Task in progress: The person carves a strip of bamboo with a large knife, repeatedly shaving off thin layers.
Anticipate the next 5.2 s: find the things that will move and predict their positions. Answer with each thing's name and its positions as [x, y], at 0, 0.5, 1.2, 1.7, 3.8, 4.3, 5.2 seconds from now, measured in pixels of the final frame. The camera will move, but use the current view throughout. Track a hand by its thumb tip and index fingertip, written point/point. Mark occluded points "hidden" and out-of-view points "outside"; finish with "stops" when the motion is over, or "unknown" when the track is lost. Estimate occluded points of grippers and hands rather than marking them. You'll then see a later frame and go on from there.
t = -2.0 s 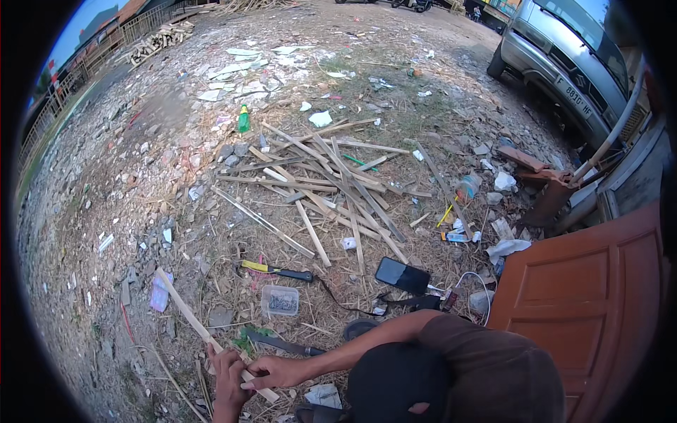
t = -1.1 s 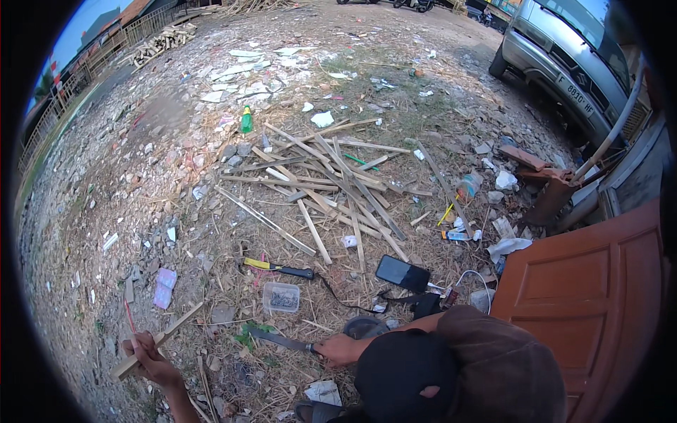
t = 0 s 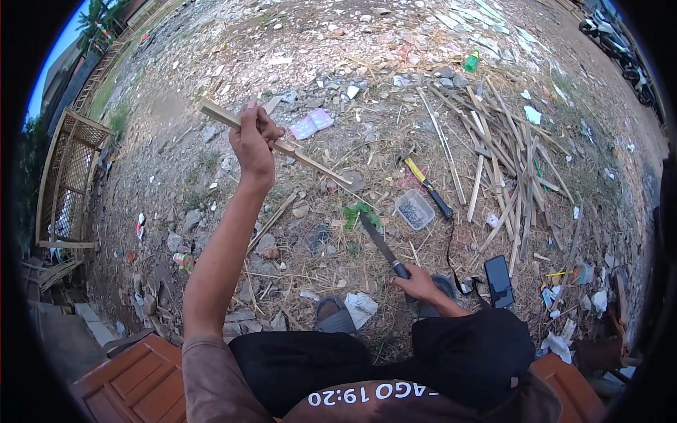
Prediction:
bamboo strip: [281, 147] [305, 143] [286, 148] [288, 152] [284, 156] [293, 177] [314, 203]
large black-handled knife: [383, 247] [377, 201] [347, 188] [354, 197] [362, 199] [367, 199] [341, 197]
left hand: [251, 102]/[261, 123] [264, 88]/[277, 118] [227, 103]/[242, 127] [219, 109]/[237, 131] [229, 106]/[234, 128] [223, 143]/[236, 174] [249, 200]/[261, 221]
right hand: [396, 283]/[403, 276] [391, 231]/[396, 221] [364, 221]/[372, 215] [368, 229]/[374, 223] [374, 220]/[382, 222] [376, 222]/[383, 222] [356, 228]/[363, 225]

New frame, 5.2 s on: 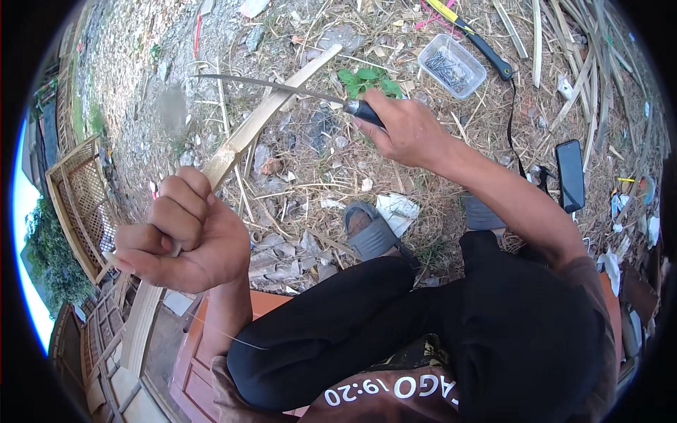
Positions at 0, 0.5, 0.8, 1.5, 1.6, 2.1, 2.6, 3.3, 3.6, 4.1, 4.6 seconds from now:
bamboo strip: [237, 143] [245, 132] [243, 124] [229, 147] [232, 134] [222, 127] [212, 122] [220, 111] [213, 112] [216, 111] [222, 101]
large black-handled knife: [301, 92] [372, 59] [367, 59] [316, 85] [366, 66] [341, 77] [291, 102] [250, 124] [376, 69] [317, 71] [339, 63]
left hand: [115, 260]/[162, 245] [106, 268]/[160, 244] [103, 252]/[161, 242] [111, 280]/[161, 264] [99, 254]/[155, 248] [86, 236]/[137, 237] [75, 229]/[125, 215] [75, 246]/[125, 212] [68, 261]/[121, 207] [70, 241]/[124, 203] [67, 242]/[126, 207]
right hand: [358, 120]/[370, 110] [400, 91]/[409, 87] [394, 94]/[405, 92] [363, 106]/[376, 98] [389, 94]/[398, 92] [382, 116]/[392, 109] [361, 121]/[373, 109] [328, 146]/[342, 128] [405, 100]/[416, 97] [362, 101]/[372, 93] [382, 94]/[391, 84]

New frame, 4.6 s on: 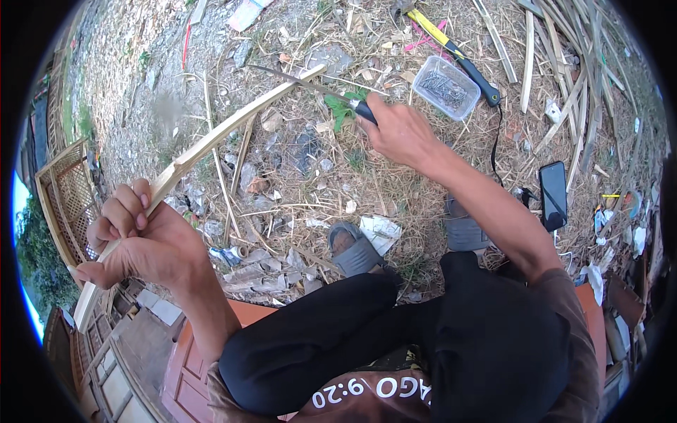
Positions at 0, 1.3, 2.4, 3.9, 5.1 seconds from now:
bamboo strip: [206, 143] [190, 157] [186, 149] [180, 140] [188, 142]
large black-handled knife: [323, 90] [323, 91] [313, 94] [346, 81] [347, 86]
left hand: [74, 291]/[122, 247] [83, 305]/[124, 243] [69, 275]/[114, 234] [60, 254]/[106, 219] [66, 266]/[114, 224]
right hand: [365, 122]/[374, 111] [360, 124]/[374, 117] [354, 129]/[364, 118] [363, 111]/[378, 107] [375, 106]/[388, 106]

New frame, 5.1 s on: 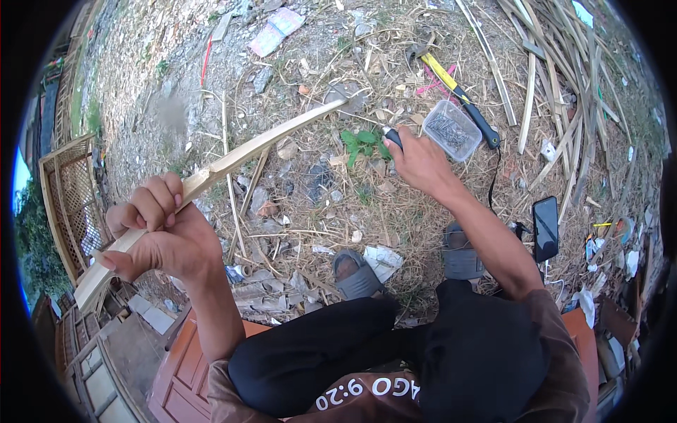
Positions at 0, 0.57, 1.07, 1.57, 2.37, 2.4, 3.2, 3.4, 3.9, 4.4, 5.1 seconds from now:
bamboo strip: [227, 163] [223, 164] [226, 161] [220, 151] [209, 117] [206, 119] [206, 118] [202, 124] stops
large black-handled knife: [365, 119] [334, 121] [341, 118] [363, 111] [357, 113] [355, 114] [365, 116] [321, 107] [351, 110] [351, 116] [346, 116]
left hand: [92, 266]/[143, 230] [87, 265]/[140, 231] [86, 250]/[141, 229] [76, 223]/[126, 213] [71, 151]/[102, 141] [71, 149]/[101, 137] [71, 150]/[102, 138] [69, 159]/[99, 145] [70, 153]/[100, 141] [66, 152]/[99, 140] [68, 161]/[99, 148]
right hand: [389, 142]/[401, 141] [376, 149]/[388, 148] [377, 145]/[389, 142] [387, 143]/[401, 141] [377, 152]/[387, 144] [381, 150]/[391, 142] [389, 138]/[396, 144] [367, 152]/[376, 150] [377, 148]/[388, 153] [380, 151]/[391, 156] [376, 156]/[387, 159]

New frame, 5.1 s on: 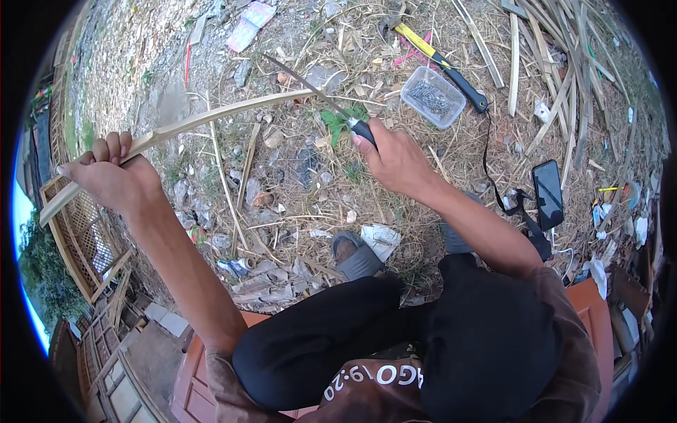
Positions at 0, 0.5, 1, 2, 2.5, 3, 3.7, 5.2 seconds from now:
bamboo strip: [184, 125] [190, 131] [205, 140] [210, 158] [211, 150] [208, 151] [204, 153] [390, 111]
large black-handled knife: [326, 99] [322, 111] [351, 100] [283, 123] [339, 98] [345, 101] [350, 98] hidden
left hand: [64, 178]/[91, 162] [66, 186]/[97, 176] [68, 218]/[112, 214] [81, 263]/[124, 244] [80, 262]/[126, 239] unknown
right hand: [360, 136]/[373, 138] [355, 136]/[365, 139] [373, 130]/[383, 134] [331, 151]/[344, 153] [364, 119]/[377, 124] [361, 127]/[370, 129] [376, 128]/[389, 133] [618, 87]/[598, 92]

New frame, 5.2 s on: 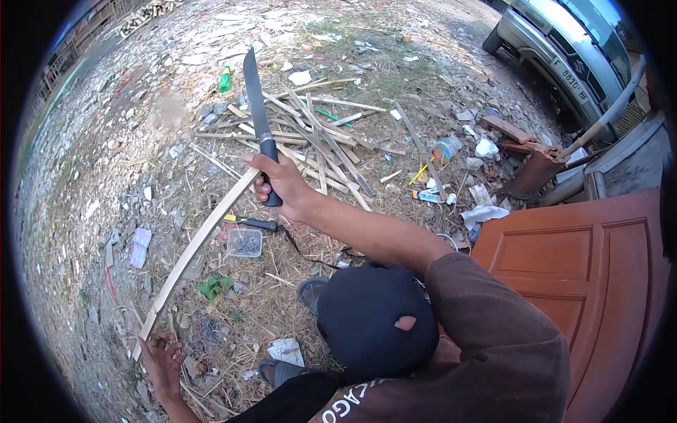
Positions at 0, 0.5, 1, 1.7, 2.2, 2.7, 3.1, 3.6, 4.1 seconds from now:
bamboo strip: [190, 252] [168, 281] [134, 298] [112, 282] [105, 276] [116, 281] [118, 283] stops
large black-handled knife: [261, 125] [55, 215] [73, 178] [191, 238] [124, 286] [149, 288] [183, 280] [162, 292] [173, 288]
left hand: [142, 336]/[163, 338] [128, 265]/[109, 222] [77, 244]/[80, 232] [42, 279]/[55, 277] [42, 274]/[44, 268] [42, 280]/[50, 282] [43, 285]/[51, 286] [41, 286]/[50, 292] [41, 289]/[52, 298]
right hand: [248, 159]/[260, 167] [107, 256]/[122, 228] [94, 200]/[114, 195] [213, 255]/[220, 257] [156, 306]/[153, 289] [177, 307]/[175, 295] [202, 294]/[207, 288] [188, 308]/[192, 302] [192, 302]/[195, 296]

